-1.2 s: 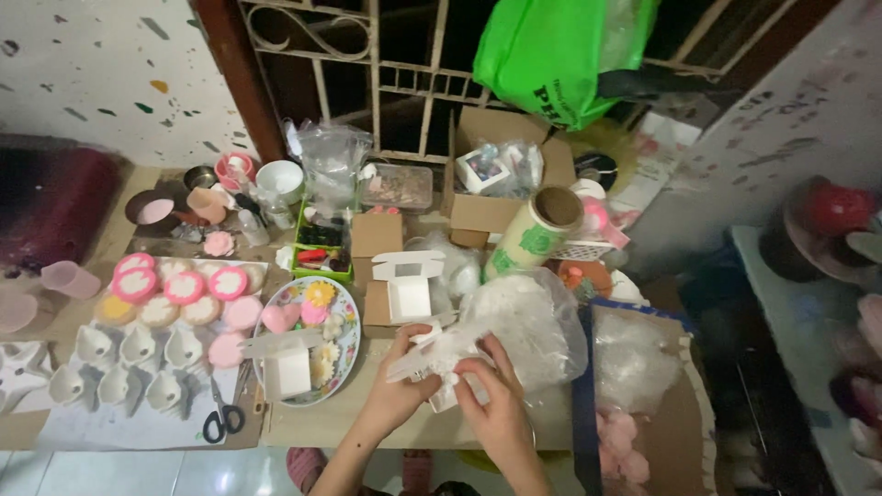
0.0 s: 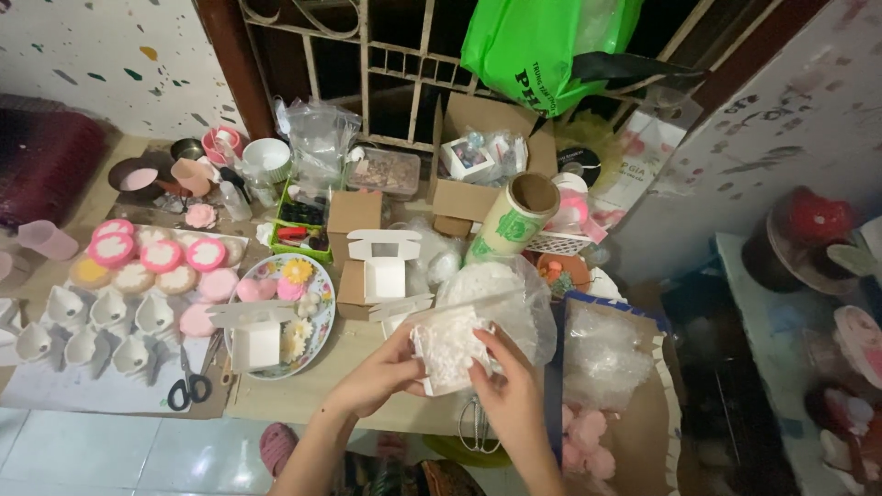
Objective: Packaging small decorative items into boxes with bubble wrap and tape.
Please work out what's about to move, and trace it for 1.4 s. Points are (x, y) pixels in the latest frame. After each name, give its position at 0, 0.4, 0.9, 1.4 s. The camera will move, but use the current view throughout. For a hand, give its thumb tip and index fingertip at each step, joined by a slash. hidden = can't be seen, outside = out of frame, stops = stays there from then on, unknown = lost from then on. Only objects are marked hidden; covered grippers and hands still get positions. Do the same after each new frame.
left hand: (426, 372)/(438, 319) (429, 365)/(428, 310) (434, 376)/(420, 309) (420, 362)/(390, 311)
right hand: (472, 365)/(478, 331) (502, 379)/(504, 352) (444, 393)/(443, 351) (534, 393)/(531, 357)

